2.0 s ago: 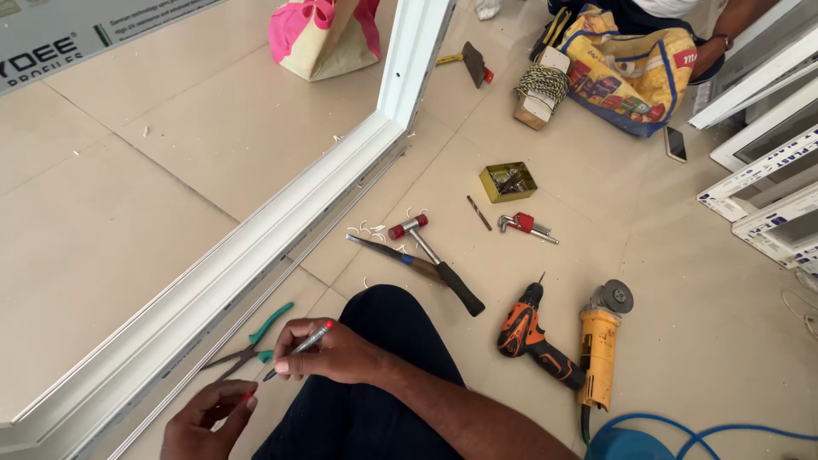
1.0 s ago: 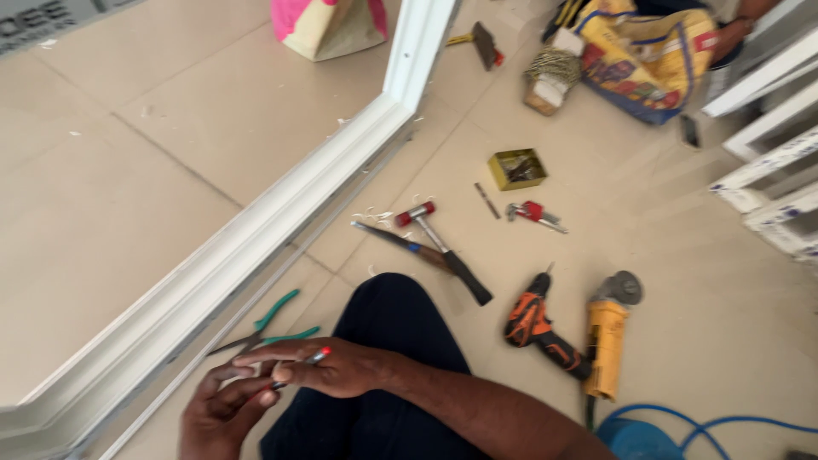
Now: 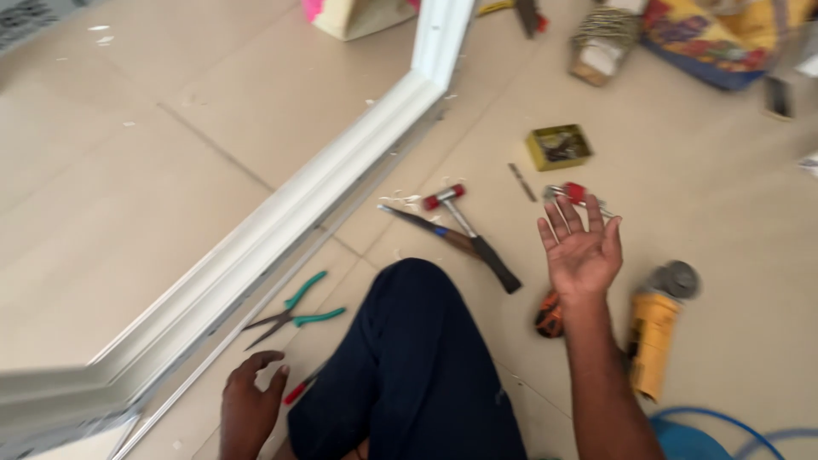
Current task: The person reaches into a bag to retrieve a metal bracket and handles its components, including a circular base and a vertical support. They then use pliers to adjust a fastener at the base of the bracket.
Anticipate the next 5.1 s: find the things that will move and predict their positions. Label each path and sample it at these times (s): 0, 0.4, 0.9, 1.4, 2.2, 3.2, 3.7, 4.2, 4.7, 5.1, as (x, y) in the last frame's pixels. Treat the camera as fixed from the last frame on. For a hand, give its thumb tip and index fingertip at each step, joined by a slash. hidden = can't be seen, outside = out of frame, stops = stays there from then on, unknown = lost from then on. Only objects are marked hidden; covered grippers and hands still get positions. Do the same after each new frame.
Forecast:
cream and pink cloth bag: (358, 15) (358, 15) (409, 12) (367, 23) (365, 67) (360, 86) (359, 68) (366, 74) (363, 82) (359, 77)
left hand: (284, 368)/(277, 356) (257, 373)/(253, 364) (237, 396)/(235, 390) (262, 364)/(260, 354) (295, 118)/(310, 86) (298, 101)/(311, 59) (288, 119)/(301, 45) (288, 129)/(302, 53) (285, 132)/(299, 61) (280, 134)/(289, 59)
right hand: (618, 219)/(587, 198) (403, 142)/(409, 119) (368, 43)/(379, 33) (335, 107)/(338, 108) (342, 223)/(341, 215) (333, 133)/(337, 118) (352, 162)/(341, 161) (313, 121)/(305, 106) (303, 120)/(313, 114) (316, 100)/(308, 106)

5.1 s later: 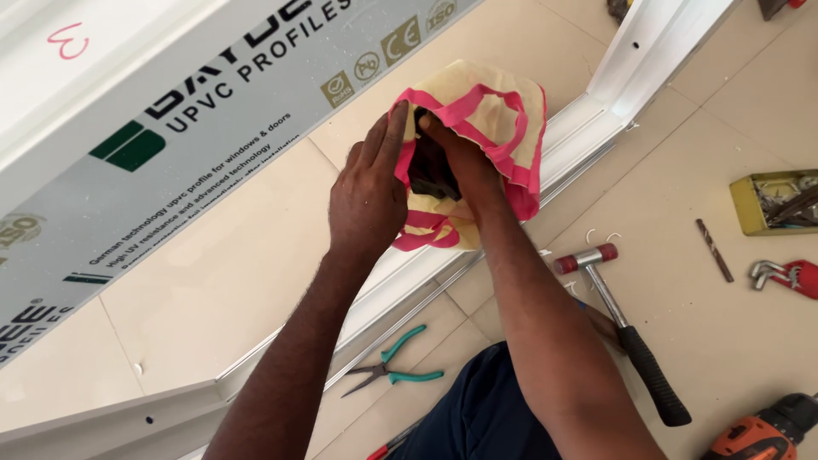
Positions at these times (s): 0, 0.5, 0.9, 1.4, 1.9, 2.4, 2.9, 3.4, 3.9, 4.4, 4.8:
cream and pink cloth bag: (476, 147) (471, 143) (476, 150) (478, 152) (514, 156) (493, 151) (520, 145) (484, 142) (485, 157) (478, 152) (489, 156)
round metal base: hidden (473, 179) (447, 192) (457, 158) (464, 141) hidden hidden hidden hidden hidden (449, 138)
left hand: (387, 182)/(399, 104) (448, 183)/(432, 157) (440, 191)/(433, 184) (437, 155)/(442, 143) (444, 137)/(470, 87) (466, 158)/(470, 147) (472, 125)/(484, 113) (420, 143)/(420, 130) (436, 146)/(456, 126) (433, 151)/(430, 136) (441, 136)/(460, 114)
right hand: (435, 128)/(427, 127) (478, 173)/(469, 169) (485, 164)/(489, 146) (445, 202)/(429, 168) (524, 134)/(535, 94) (472, 163)/(471, 140) (558, 101)/(557, 62) (494, 146)/(486, 126) (450, 222)/(419, 187) (439, 209)/(426, 182) (504, 131)/(497, 116)

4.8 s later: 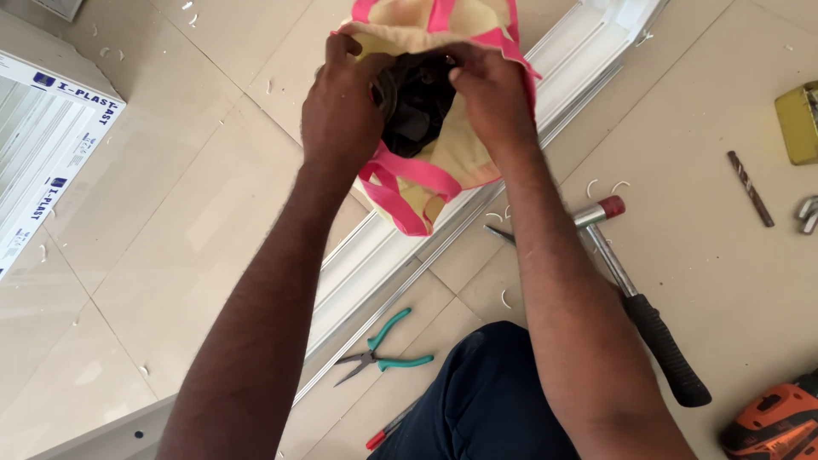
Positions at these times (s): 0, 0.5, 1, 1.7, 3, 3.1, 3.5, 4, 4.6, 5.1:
cream and pink cloth bag: (438, 105) (445, 97) (448, 99) (436, 100) (413, 97) (413, 97) (424, 98) (421, 101) (428, 100) (421, 100)
left hand: (375, 95)/(390, 63) (370, 106)/(373, 89) (408, 116)/(398, 92) (378, 89)/(376, 81) (337, 98)/(332, 82) (340, 97)/(334, 83) (355, 102)/(347, 91) (367, 112)/(374, 95) (379, 127)/(381, 117) (355, 108)/(348, 89)
right hand: (452, 71)/(440, 54) (438, 147)/(436, 121) (469, 161)/(453, 144) (422, 87)/(423, 62) (396, 95)/(395, 68) (379, 91)/(371, 64) (382, 100)/(397, 67) (405, 106)/(411, 90) (404, 110)/(416, 89) (417, 104)/(423, 85)

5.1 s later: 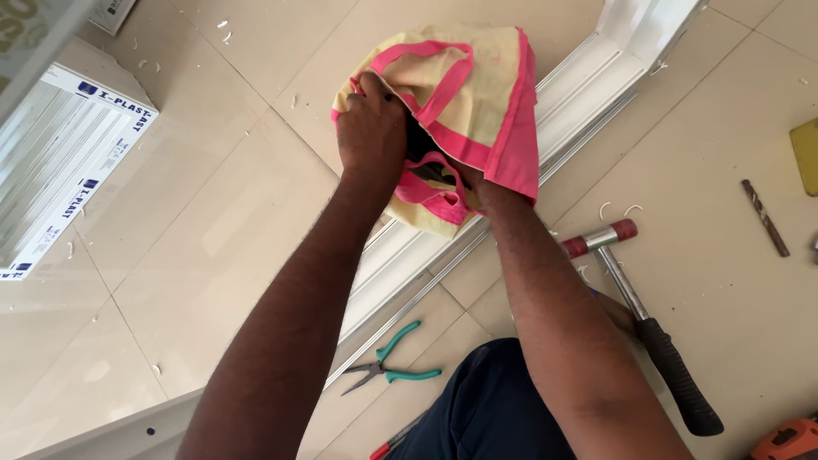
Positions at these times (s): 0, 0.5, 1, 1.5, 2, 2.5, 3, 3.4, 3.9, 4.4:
cream and pink cloth bag: (447, 118) (455, 116) (453, 115) (448, 121) (446, 124) (435, 126) (444, 126) (447, 129) (461, 128) (454, 149)
round metal base: hidden hidden hidden hidden (424, 135) (421, 134) (419, 134) (415, 135) (407, 138) hidden
red cloth sleeve: hidden hidden hidden hidden hidden hidden hidden hidden (440, 124) (505, 53)
left hand: (384, 123)/(379, 105) (395, 131)/(391, 119) (401, 128)/(407, 110) (410, 126)/(419, 94) (438, 157)/(424, 113) (414, 127)/(411, 101) (432, 140)/(418, 116) (420, 145)/(405, 122) (409, 141)/(411, 105) (401, 122)/(405, 76)
right hand: (444, 122)/(450, 104) (447, 104)/(453, 84) (438, 95)/(445, 73) (437, 103)/(444, 81) (441, 99)/(451, 78) (445, 104)/(454, 85) (447, 114)/(458, 89) (448, 119)/(470, 86) (431, 138)/(432, 103) (502, 57)/(514, 30)

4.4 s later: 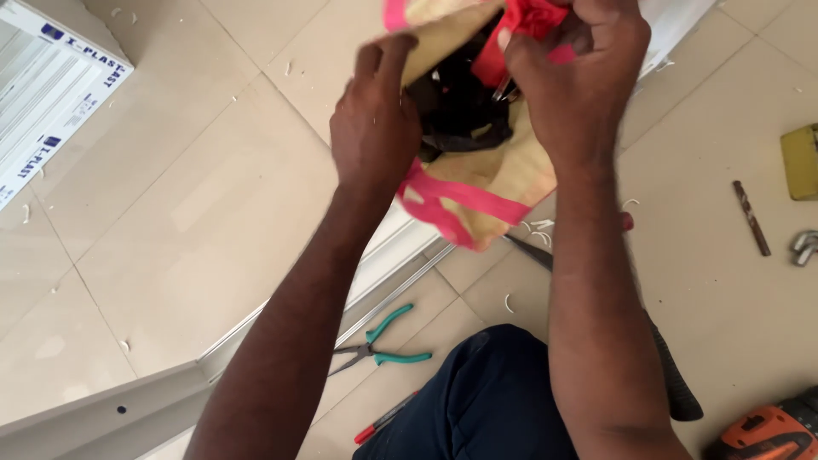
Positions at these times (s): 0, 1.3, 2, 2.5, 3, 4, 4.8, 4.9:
cream and pink cloth bag: (467, 128) (429, 242) stops
red cloth sleeve: (518, 32) outside outside outside (340, 408) (337, 447) (342, 438) (347, 428)
metal bracket: (506, 87) outside outside outside outside (381, 459) outside outside
left hand: (395, 96)/(405, 47) outside outside outside/(231, 456) (304, 410)/(322, 390) (307, 433)/(321, 412) (310, 426)/(326, 408) (315, 423)/(332, 405)
right hand: (513, 36)/(530, 8) (397, 407)/(350, 411) outside/(332, 449) outside outside (398, 437)/(394, 402) outside/(415, 444) outside

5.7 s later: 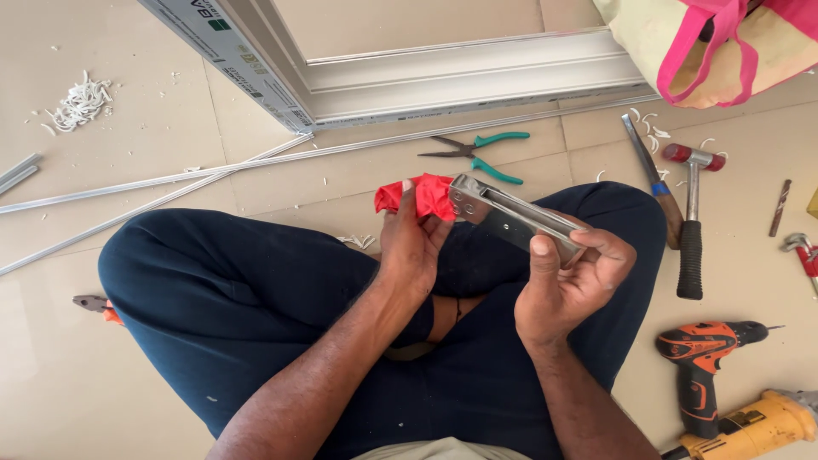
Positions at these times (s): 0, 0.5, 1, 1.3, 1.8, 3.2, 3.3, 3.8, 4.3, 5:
red cloth sleeve: (419, 195) (428, 171) (443, 167) (474, 183) (473, 185) (477, 192) (473, 191) (471, 204) (499, 193) (525, 204)
metal bracket: (514, 218) (501, 235) (497, 235) (494, 284) (497, 272) (497, 269) (497, 268) (517, 263) (501, 266) (518, 269)
left hand: (406, 186)/(420, 186) (415, 183)/(402, 164) (466, 203)/(412, 146) (500, 246)/(447, 146) (481, 241)/(485, 225) (473, 226)/(468, 213) (473, 225)/(469, 213) (465, 226)/(454, 202) (462, 230)/(462, 204) (504, 255)/(496, 233)
right hand: (541, 240)/(580, 236) (509, 259)/(552, 251) (522, 247)/(541, 212) (496, 277)/(497, 215) (505, 301)/(508, 229) (517, 254)/(506, 212) (511, 248)/(507, 209) (526, 221)/(490, 212) (518, 236)/(504, 217) (515, 282)/(544, 241)

